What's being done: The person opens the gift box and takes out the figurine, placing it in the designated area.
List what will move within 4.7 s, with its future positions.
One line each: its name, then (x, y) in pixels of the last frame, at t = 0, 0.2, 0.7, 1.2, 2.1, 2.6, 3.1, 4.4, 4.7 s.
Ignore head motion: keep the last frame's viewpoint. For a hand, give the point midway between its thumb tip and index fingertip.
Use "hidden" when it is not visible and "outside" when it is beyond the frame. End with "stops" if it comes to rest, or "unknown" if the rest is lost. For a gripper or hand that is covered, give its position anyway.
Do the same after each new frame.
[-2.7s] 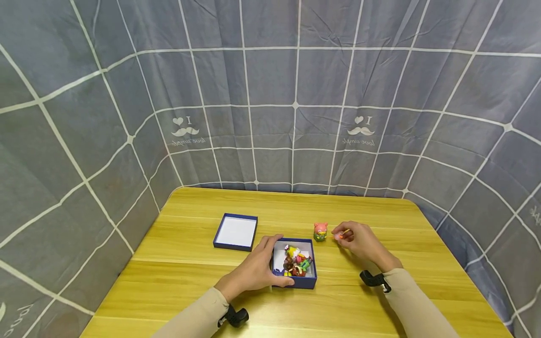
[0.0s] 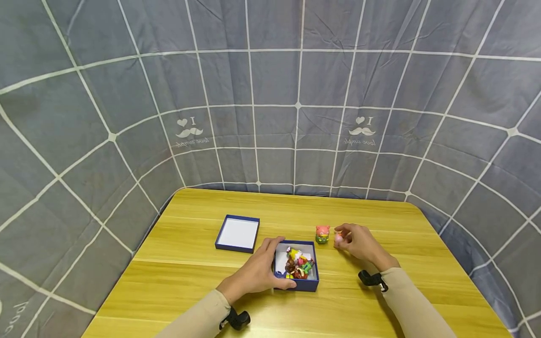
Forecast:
right hand: (332, 239) (332, 239) (336, 240) (336, 240) (339, 235) (336, 234) (317, 241) (290, 256) (291, 257)

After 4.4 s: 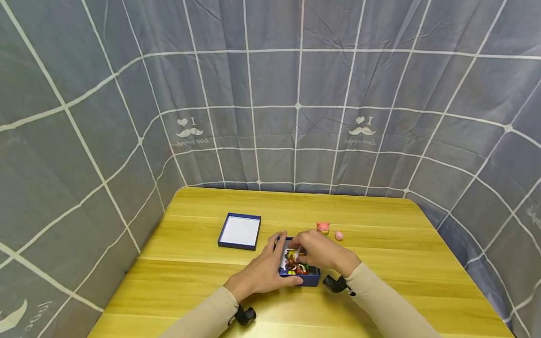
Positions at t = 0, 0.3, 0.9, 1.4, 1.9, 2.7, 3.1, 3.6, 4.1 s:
pink, white and yellow figurine: (294, 255) (295, 255) (296, 254) (297, 251) (300, 245) (303, 239) (306, 238) (311, 240) (313, 239)
right hand: (289, 256) (290, 257) (290, 255) (291, 251) (294, 248) (293, 240) (297, 239) (302, 240) (305, 239)

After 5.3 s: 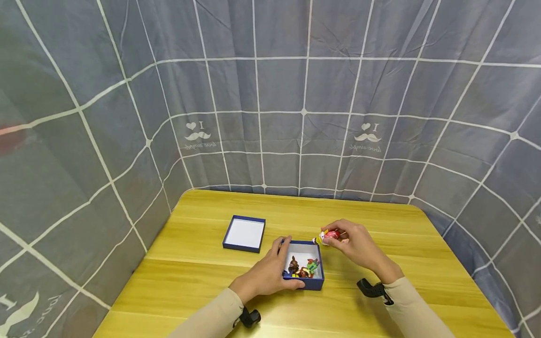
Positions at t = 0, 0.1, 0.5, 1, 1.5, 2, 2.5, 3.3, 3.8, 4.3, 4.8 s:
pink, white and yellow figurine: (327, 235) (330, 234) (340, 230) (350, 228) (358, 227) (363, 231) (363, 235) (363, 233) (361, 234) (361, 237) (361, 239)
right hand: (320, 238) (323, 237) (336, 233) (347, 230) (353, 229) (359, 233) (358, 234) (356, 230) (356, 231) (354, 236) (354, 236)

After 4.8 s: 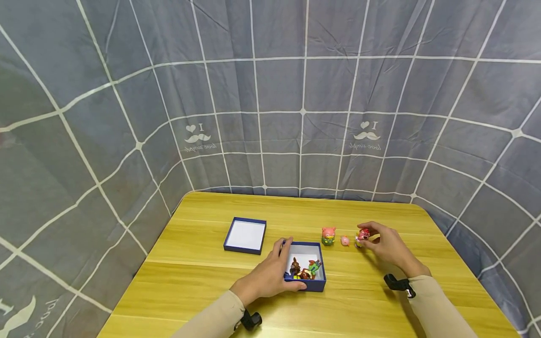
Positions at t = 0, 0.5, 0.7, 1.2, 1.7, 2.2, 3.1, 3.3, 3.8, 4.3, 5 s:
right hand: (356, 235) (357, 233) (357, 231) (353, 229) (342, 231) (322, 243) (296, 259) (293, 260) (289, 265) (292, 269) (294, 266)

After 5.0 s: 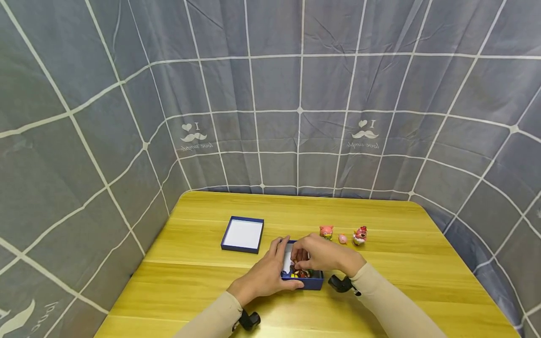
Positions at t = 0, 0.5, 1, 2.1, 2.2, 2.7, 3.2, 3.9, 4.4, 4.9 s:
dark brown figurine: (296, 263) (295, 260) (297, 257) (305, 255) (306, 255) (311, 254) (314, 253) (328, 244) stops
right hand: (291, 266) (290, 262) (293, 259) (300, 257) (302, 257) (307, 257) (311, 254) (323, 245) stops

